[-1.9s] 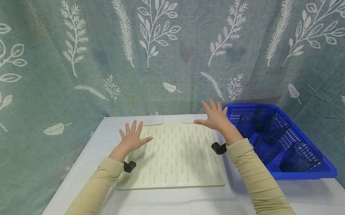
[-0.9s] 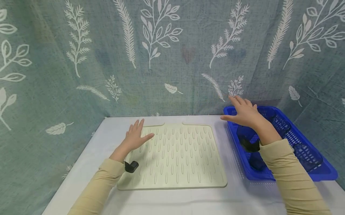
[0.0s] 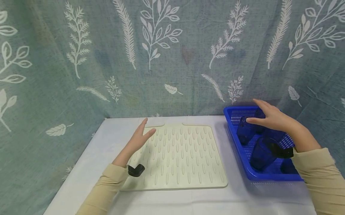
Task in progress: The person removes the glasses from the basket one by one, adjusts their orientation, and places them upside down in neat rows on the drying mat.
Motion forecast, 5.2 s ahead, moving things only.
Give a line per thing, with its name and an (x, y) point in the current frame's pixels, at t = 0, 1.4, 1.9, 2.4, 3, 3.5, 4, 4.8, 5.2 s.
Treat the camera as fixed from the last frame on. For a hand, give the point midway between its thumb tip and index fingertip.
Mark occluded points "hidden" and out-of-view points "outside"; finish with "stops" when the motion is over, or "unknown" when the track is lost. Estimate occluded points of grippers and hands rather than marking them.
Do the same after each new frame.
translucent dark blue glass: (290, 165) (290, 165) (290, 165) (290, 165) (290, 165) (297, 157) (297, 157) (301, 150) (303, 141)
left hand: (144, 123) (147, 125) (150, 125) (155, 125) (159, 126) (162, 128) (166, 128) (168, 129) (169, 130)
right hand: (243, 110) (277, 125) (283, 132) (288, 138) (293, 147) (297, 150) (297, 151) (306, 140) (309, 129)

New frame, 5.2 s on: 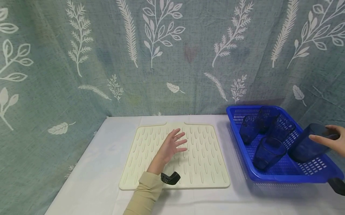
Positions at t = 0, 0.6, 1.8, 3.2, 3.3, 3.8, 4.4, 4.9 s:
translucent dark blue glass: (312, 143) (311, 124) (253, 120) (212, 131) (210, 132) (206, 132) (205, 130) (203, 129)
left hand: (171, 130) (174, 131) (180, 130) (186, 132) (187, 132) (189, 134) (189, 136) (187, 134)
right hand: (314, 130) (315, 109) (254, 103) (213, 115) (211, 116) (207, 120) stops

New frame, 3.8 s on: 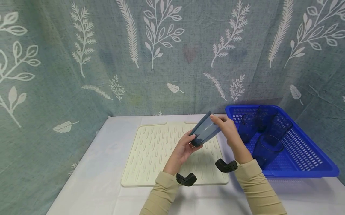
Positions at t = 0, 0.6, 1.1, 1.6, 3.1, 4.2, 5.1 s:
translucent dark blue glass: (205, 130) (204, 128) (202, 127) (197, 127) (192, 131) (184, 132) (174, 128)
left hand: (189, 132) (189, 134) (186, 132) (182, 128) (172, 122) (171, 122) (164, 118)
right hand: (206, 118) (208, 119) (207, 118) (204, 121) (197, 134) (201, 134) (210, 135)

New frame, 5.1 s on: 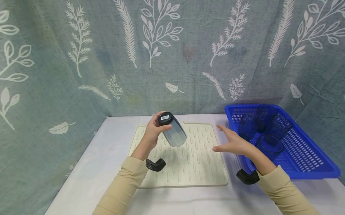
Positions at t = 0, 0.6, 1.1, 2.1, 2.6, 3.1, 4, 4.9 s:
translucent dark blue glass: (172, 129) (167, 128) (161, 128) (153, 125) (151, 125) (148, 125) hidden (146, 128)
left hand: (162, 119) (158, 118) (153, 117) (146, 114) (144, 114) (142, 114) unknown
right hand: (209, 136) (221, 135) (234, 134) (255, 138) (262, 139) (269, 140) (272, 146) (268, 147)

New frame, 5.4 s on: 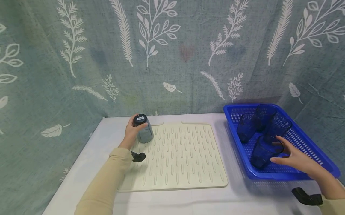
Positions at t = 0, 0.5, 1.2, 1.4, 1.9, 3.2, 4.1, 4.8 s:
translucent dark blue glass: (266, 152) (266, 152) (266, 152) (266, 152) (267, 152) (274, 142) (274, 130) (263, 127)
right hand: (267, 146) (264, 144) (263, 145) (263, 145) (263, 145) (273, 130) (277, 121) (271, 120)

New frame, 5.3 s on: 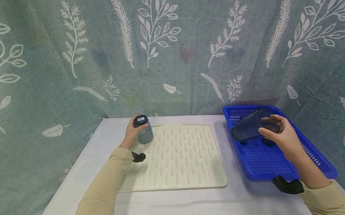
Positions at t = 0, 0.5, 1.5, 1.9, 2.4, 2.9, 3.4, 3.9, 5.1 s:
translucent dark blue glass: (253, 126) (238, 128) (219, 133) (216, 134) (212, 133) (206, 132) (201, 134) (197, 135) (191, 134)
left hand: (136, 119) (136, 119) (133, 116) (136, 107) (149, 108) (155, 113) (158, 120) (165, 127) (174, 136)
right hand: (259, 121) (243, 124) (223, 130) (219, 131) (216, 130) (210, 130) (204, 131) (200, 132) (194, 132)

